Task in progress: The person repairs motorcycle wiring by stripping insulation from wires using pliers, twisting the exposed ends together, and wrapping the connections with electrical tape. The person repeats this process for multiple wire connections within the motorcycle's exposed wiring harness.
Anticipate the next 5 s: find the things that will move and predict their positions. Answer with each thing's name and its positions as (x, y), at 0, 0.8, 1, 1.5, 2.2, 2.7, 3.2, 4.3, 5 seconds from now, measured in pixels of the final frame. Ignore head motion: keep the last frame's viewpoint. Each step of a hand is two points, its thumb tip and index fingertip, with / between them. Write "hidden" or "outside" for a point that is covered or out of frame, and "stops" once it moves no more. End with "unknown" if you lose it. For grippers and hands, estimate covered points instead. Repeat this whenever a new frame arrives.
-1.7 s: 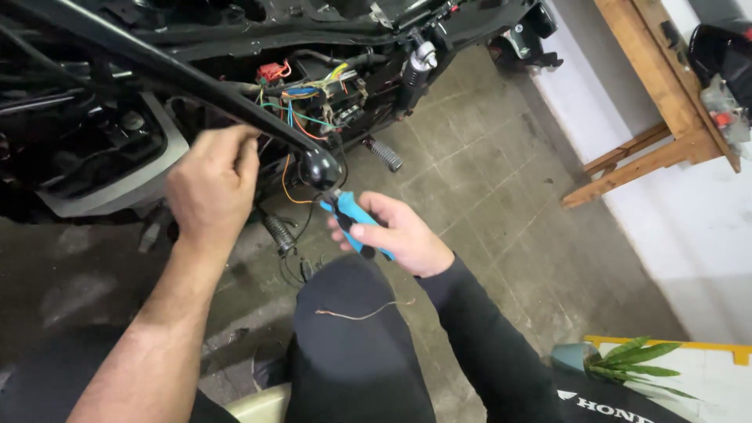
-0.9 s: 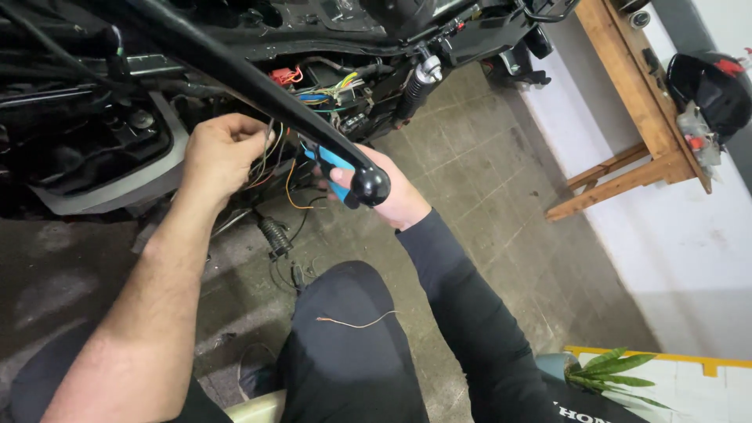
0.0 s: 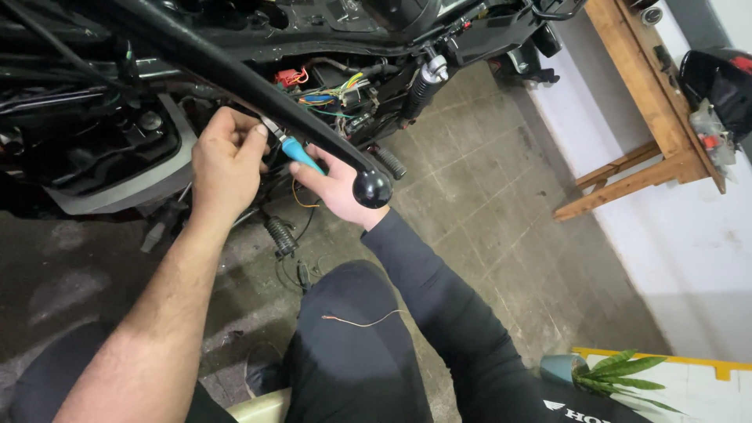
bunch of colored harness wires: (268, 139) (280, 116) (277, 115) (279, 117) (272, 120) (267, 123) hidden hidden hidden
left hand: (261, 126)/(258, 132) (275, 142)/(265, 138) (271, 141)/(258, 140) (276, 140)/(267, 143) (281, 123)/(265, 139) (285, 121)/(256, 151) (270, 121)/(263, 117) (287, 123)/(271, 125) (280, 117)/(258, 137)
right hand: (293, 170)/(302, 165) (293, 171)/(302, 167) (294, 173)/(307, 165) (296, 170)/(305, 167) (298, 159)/(291, 151) (295, 157)/(299, 168) (301, 161)/(302, 137) (308, 157)/(301, 143) (299, 156)/(294, 152)

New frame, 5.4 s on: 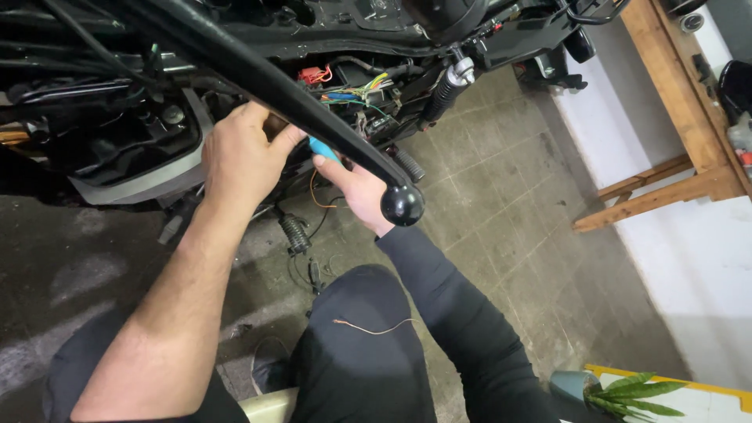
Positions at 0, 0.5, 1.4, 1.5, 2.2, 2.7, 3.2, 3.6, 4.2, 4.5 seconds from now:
blue-handled cutting pliers: (322, 148) (327, 147) (330, 148) (329, 149) (324, 152) (392, 381) (394, 396) stops
bunch of colored harness wires: hidden hidden hidden hidden (305, 107) (299, 121) (303, 143) (268, 138) (298, 128) (300, 124)
left hand: (307, 126)/(286, 119) (312, 125)/(297, 128) (314, 117)/(291, 135) (314, 116)/(291, 135) (310, 116)/(270, 146) (289, 123)/(278, 115) (292, 134)/(295, 129) (291, 134)/(290, 131) (279, 121)/(274, 111) (286, 118)/(269, 114)
right hand: (318, 161)/(321, 135) (331, 158)/(329, 139) (331, 153)/(330, 157) (330, 153)/(333, 161) (332, 150)/(327, 153) (400, 406)/(404, 366) (399, 404)/(403, 374) (415, 294)/(420, 280) (380, 186)/(379, 169) (325, 96)/(325, 83)

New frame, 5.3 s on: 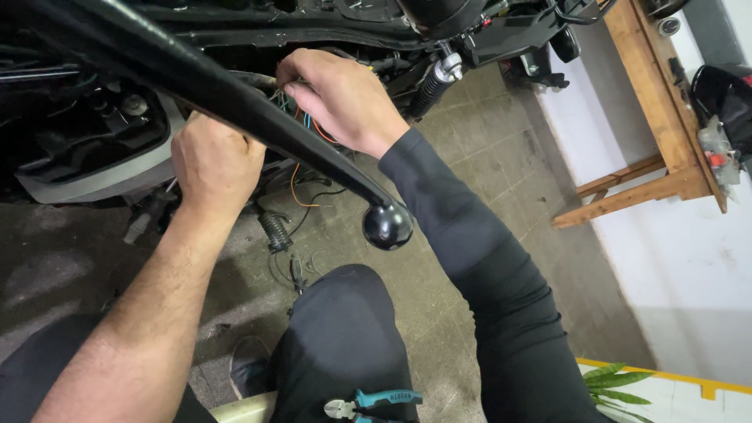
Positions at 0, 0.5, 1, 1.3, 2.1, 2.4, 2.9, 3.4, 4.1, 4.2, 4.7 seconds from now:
bunch of colored harness wires: (283, 106) (280, 116) (277, 126) (280, 134) (280, 135) (279, 132) (277, 136) (281, 142) (279, 138) stops
left hand: (260, 109)/(244, 118) (262, 105)/(254, 101) (259, 120)/(263, 112) (271, 115)/(261, 113) (267, 114)/(247, 107) (269, 108)/(257, 109) (261, 120)/(256, 114) (267, 117)/(253, 121) (261, 113)/(259, 119) (265, 118)/(263, 120) (270, 109)/(259, 113)
right hand: (292, 91)/(288, 76) (275, 101)/(273, 90) (278, 105)/(275, 94) (279, 111)/(275, 99) stops

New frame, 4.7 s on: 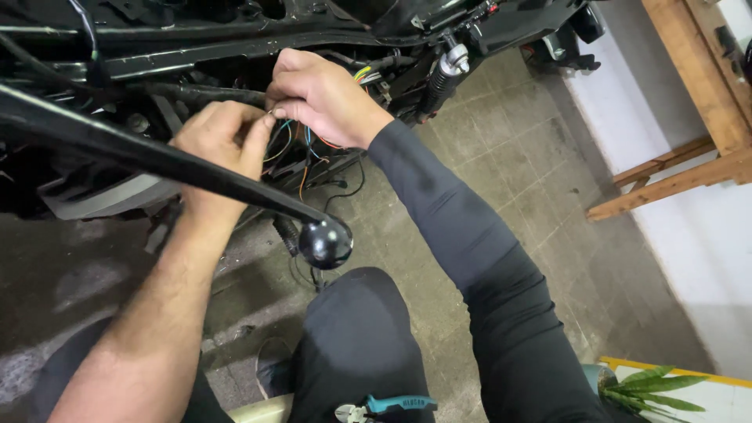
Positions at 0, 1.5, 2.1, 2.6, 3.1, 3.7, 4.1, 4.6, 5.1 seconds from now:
left hand: (270, 115)/(260, 120) (271, 116)/(262, 120) (269, 120)/(256, 114) (273, 132)/(269, 123) (267, 112)/(266, 120) (270, 119)/(252, 117) (268, 122)/(268, 125) (272, 116)/(259, 118) (262, 122)/(252, 123)

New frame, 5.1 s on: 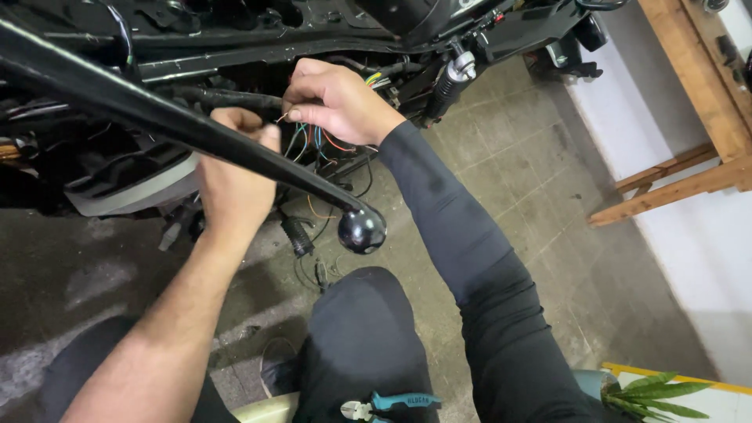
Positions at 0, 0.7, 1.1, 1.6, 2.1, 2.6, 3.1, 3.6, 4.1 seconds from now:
short thin orange-brown wire: (286, 116) (286, 115) (285, 114) (288, 116) (287, 117) (300, 113) (316, 108) hidden hidden
bunch of colored harness wires: (297, 142) (302, 142) (296, 137) (301, 136) (298, 134) (296, 159) (290, 149) (273, 161) (273, 161)
left hand: (272, 127)/(261, 128) (281, 129)/(281, 133) (283, 123)/(267, 119) (282, 131)/(270, 123) (282, 126)/(273, 120) (284, 116)/(283, 135) (281, 143)/(276, 134) (257, 147)/(248, 130) (236, 286)/(231, 261)
right hand: (289, 122)/(289, 109) (289, 119)/(288, 105) (290, 120)/(288, 105) (294, 120)/(293, 107) (294, 120)/(293, 110) (293, 119)/(296, 110) (322, 106)/(318, 86) (432, 272)/(444, 263) outside/(422, 409)

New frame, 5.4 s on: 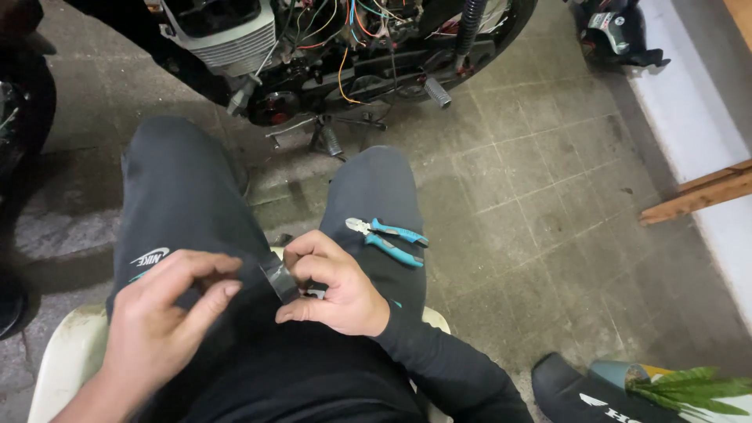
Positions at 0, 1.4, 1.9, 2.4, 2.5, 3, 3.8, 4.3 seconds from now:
roll of black electrical tape: (281, 281) (268, 295) (296, 277) (280, 273) (287, 279) (286, 280) (268, 281) (273, 271)
small scrap of black tape: hidden (217, 231) (13, 175) hidden hidden hidden hidden hidden
left hand: (234, 285)/(229, 265) (208, 241)/(211, 236) (28, 176)/(20, 186) (97, 225)/(91, 196) (166, 247)/(174, 221) (256, 285)/(263, 271) (240, 277)/(241, 275) (249, 262)/(245, 258)
right hand: (281, 323)/(296, 287) (273, 333)/(276, 294) (292, 308)/(302, 279) (291, 293)/(278, 269) (303, 287)/(278, 265) (310, 274)/(281, 256) (262, 307)/(279, 271) (275, 269)/(278, 260)

